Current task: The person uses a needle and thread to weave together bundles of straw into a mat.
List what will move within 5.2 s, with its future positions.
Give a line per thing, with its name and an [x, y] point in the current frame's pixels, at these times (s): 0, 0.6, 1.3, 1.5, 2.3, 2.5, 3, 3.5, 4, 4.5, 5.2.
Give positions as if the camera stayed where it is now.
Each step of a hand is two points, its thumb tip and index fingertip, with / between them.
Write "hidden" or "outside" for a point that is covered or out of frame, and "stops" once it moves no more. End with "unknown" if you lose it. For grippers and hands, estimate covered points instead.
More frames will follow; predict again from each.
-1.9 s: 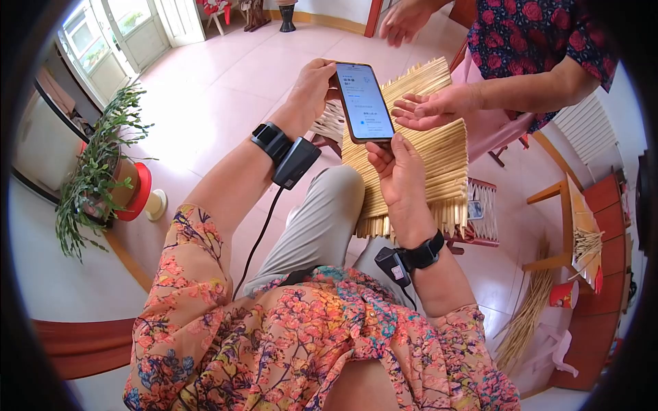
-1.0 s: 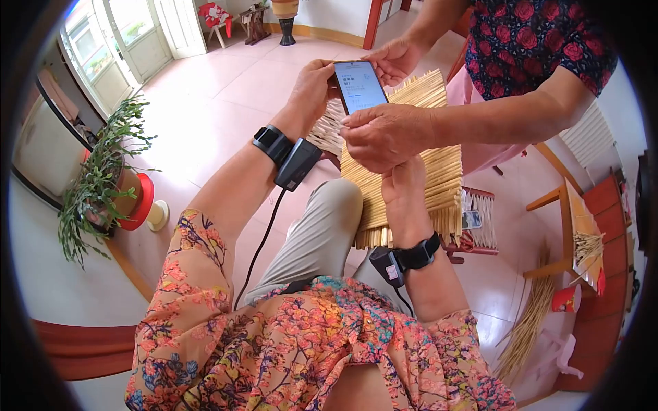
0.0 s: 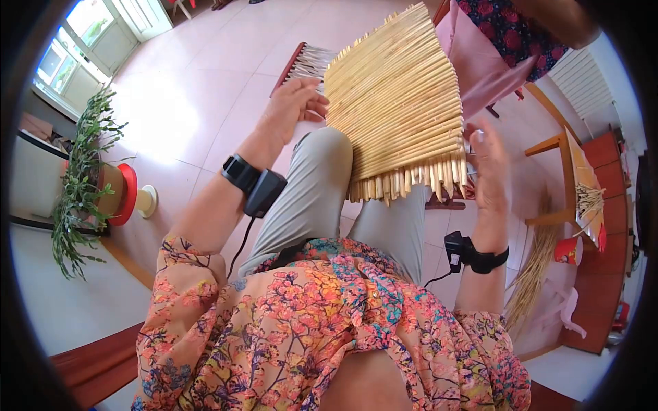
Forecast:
woven straw mat: [393, 108] [393, 106] [325, 60] [291, 79] [302, 86] [295, 95] [283, 124] [285, 131] [291, 133] [309, 136] [316, 137]
needle with white thread: hidden hidden hidden hidden hidden [331, 137] [392, 202] [439, 206] [454, 201] [468, 199] [473, 198]
left hand: [311, 82]/[319, 80] [349, 159]/[355, 153] [333, 206]/[352, 161] [291, 127]/[302, 114] [253, 126]/[256, 113] [254, 136]/[258, 123] [250, 151]/[247, 136] [250, 164]/[249, 150] [256, 171]/[257, 158] [280, 209]/[289, 229] [348, 184]/[361, 173]
right hand: [477, 128]/[480, 113] [444, 132]/[440, 120] [414, 112]/[406, 97] [370, 122]/[364, 111] [317, 126]/[324, 102] [336, 136]/[326, 143] [399, 203]/[397, 209] [441, 205]/[438, 208] [453, 202]/[453, 205] [480, 197]/[478, 202] [487, 193]/[486, 195]

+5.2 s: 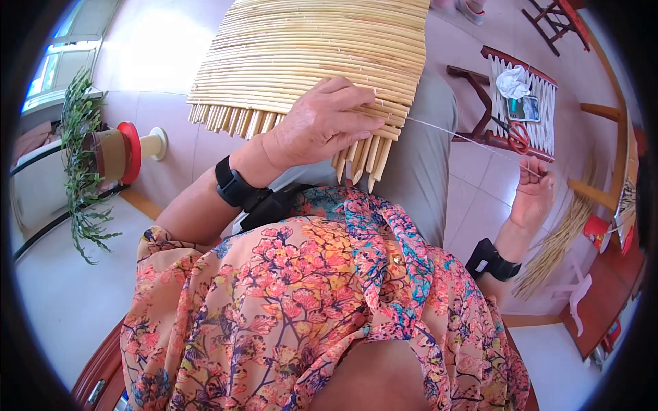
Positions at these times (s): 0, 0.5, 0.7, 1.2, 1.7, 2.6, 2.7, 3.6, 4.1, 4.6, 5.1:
woven straw mat: [319, 60] [315, 60] [319, 56] [319, 57] [314, 54] [310, 58] [310, 58] [303, 62] [306, 59] stops
needle with white thread: [529, 170] [471, 124] [503, 130] [498, 143] [520, 152] [501, 159] [481, 152] [446, 152] [423, 152] hidden hidden
left hand: [362, 132]/[382, 118] [383, 111]/[388, 106] [387, 111]/[392, 110] [376, 70]/[377, 77] [257, 140]/[262, 113] [330, 130]/[369, 100] [331, 129]/[371, 99] [329, 133]/[360, 103] [315, 149]/[339, 124] [311, 146]/[338, 125] [303, 166]/[340, 127]
right hand: [547, 173]/[545, 172] [464, 126]/[469, 130] [523, 132]/[514, 137] [513, 136]/[505, 140] [530, 154]/[523, 146] [504, 159]/[498, 158] [480, 149]/[478, 149] [385, 132]/[410, 109] [422, 83]/[421, 89] [361, 135]/[361, 117] [373, 125]/[371, 123]

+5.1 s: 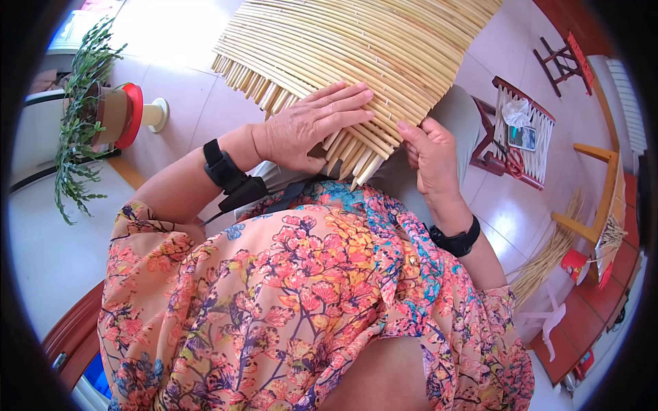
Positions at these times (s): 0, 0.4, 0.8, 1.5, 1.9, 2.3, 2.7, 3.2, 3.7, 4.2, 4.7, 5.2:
woven straw mat: [352, 49] [348, 49] [339, 46] [333, 39] [337, 35] [331, 32] [336, 29] [310, 28] [315, 25] [317, 27] [322, 28] [323, 27]
left hand: [327, 148]/[374, 115] [342, 134]/[360, 120] [356, 126]/[359, 116] [262, 100]/[269, 105] [261, 70]/[276, 67] [326, 81]/[347, 85] [318, 96]/[343, 92] [290, 123]/[292, 86] [298, 107]/[324, 86] [309, 107]/[327, 89] [296, 109]/[327, 81] [308, 127]/[338, 82]
right hand: [403, 120]/[399, 119] [394, 121]/[391, 115] [382, 132]/[389, 109] [378, 130]/[386, 106] [374, 89]/[384, 92] [362, 85]/[371, 87] [353, 82]/[361, 85] [328, 81]/[342, 85] [334, 81]/[342, 84] [335, 85]/[342, 83] [338, 87]/[345, 82] [344, 90]/[350, 85]

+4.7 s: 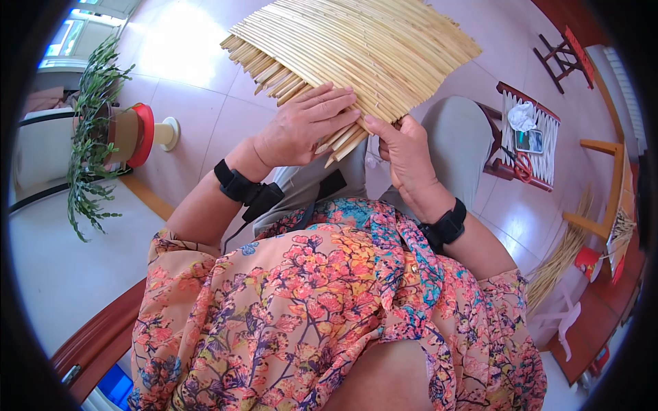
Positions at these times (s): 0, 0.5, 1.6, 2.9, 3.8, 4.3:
woven straw mat: [350, 57] [351, 56] [358, 59] [396, 30] outside outside
needle with white thread: hidden hidden [502, 166] [529, 168] [524, 7] outside
left hand: [330, 136]/[358, 109] [342, 154]/[369, 111] [356, 156]/[373, 111] [367, 96]/[384, 55] outside unknown
right hand: [369, 115]/[375, 108] [375, 119]/[380, 111] [512, 167]/[508, 150] [548, 155]/[546, 145] [540, 12]/[528, 1] outside

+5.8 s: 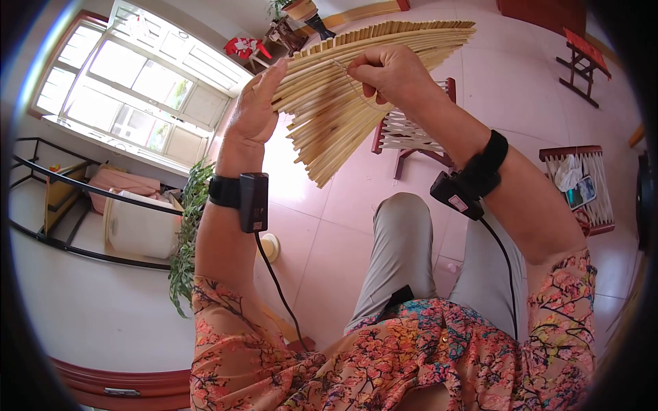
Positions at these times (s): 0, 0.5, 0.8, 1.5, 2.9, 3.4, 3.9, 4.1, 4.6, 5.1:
woven straw mat: [344, 84] [345, 84] [345, 84] [346, 84] [396, 198] [395, 201] [395, 204] stops
needle with white thread: [341, 67] [342, 68] [341, 68] [343, 70] [445, 247] [445, 252] hidden hidden hidden hidden
right hand: [350, 68]/[351, 74] [350, 71]/[349, 75] [350, 73]/[349, 76] [352, 75]/[350, 78] [447, 247]/[442, 243] [445, 247]/[441, 246] [440, 250]/[438, 248] [439, 250]/[438, 250] [438, 250]/[435, 251] [435, 252]/[430, 248]

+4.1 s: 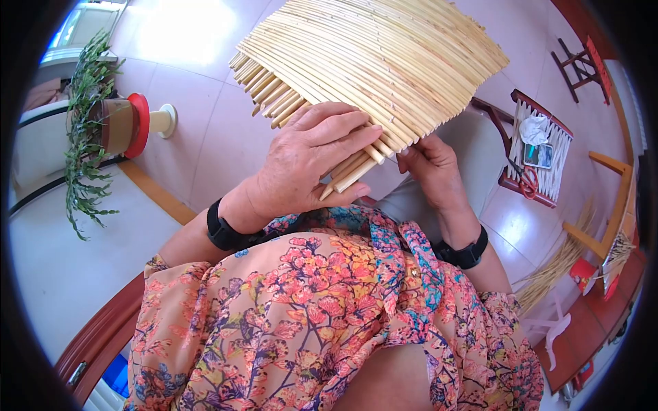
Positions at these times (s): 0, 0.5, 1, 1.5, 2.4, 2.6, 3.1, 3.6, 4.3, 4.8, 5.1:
woven straw mat: [368, 67] [371, 68] [372, 68] [372, 69] [372, 70] [376, 68] [385, 58] outside outside outside outside
needle with white thread: hidden hidden hidden hidden hidden hidden [393, 152] outside outside outside outside
left hand: [363, 182]/[379, 129] [362, 182]/[378, 132] [363, 180]/[381, 132] [365, 181]/[380, 132] [367, 174]/[384, 131] [368, 170]/[386, 129] [364, 143]/[378, 104] outside unknown
right hand: [399, 145]/[397, 144] [398, 145]/[393, 144] [393, 146]/[388, 140] [395, 144]/[389, 137] [400, 141]/[397, 132] [401, 137]/[396, 127] [403, 156]/[398, 153] [482, 2]/outside outside outside outside

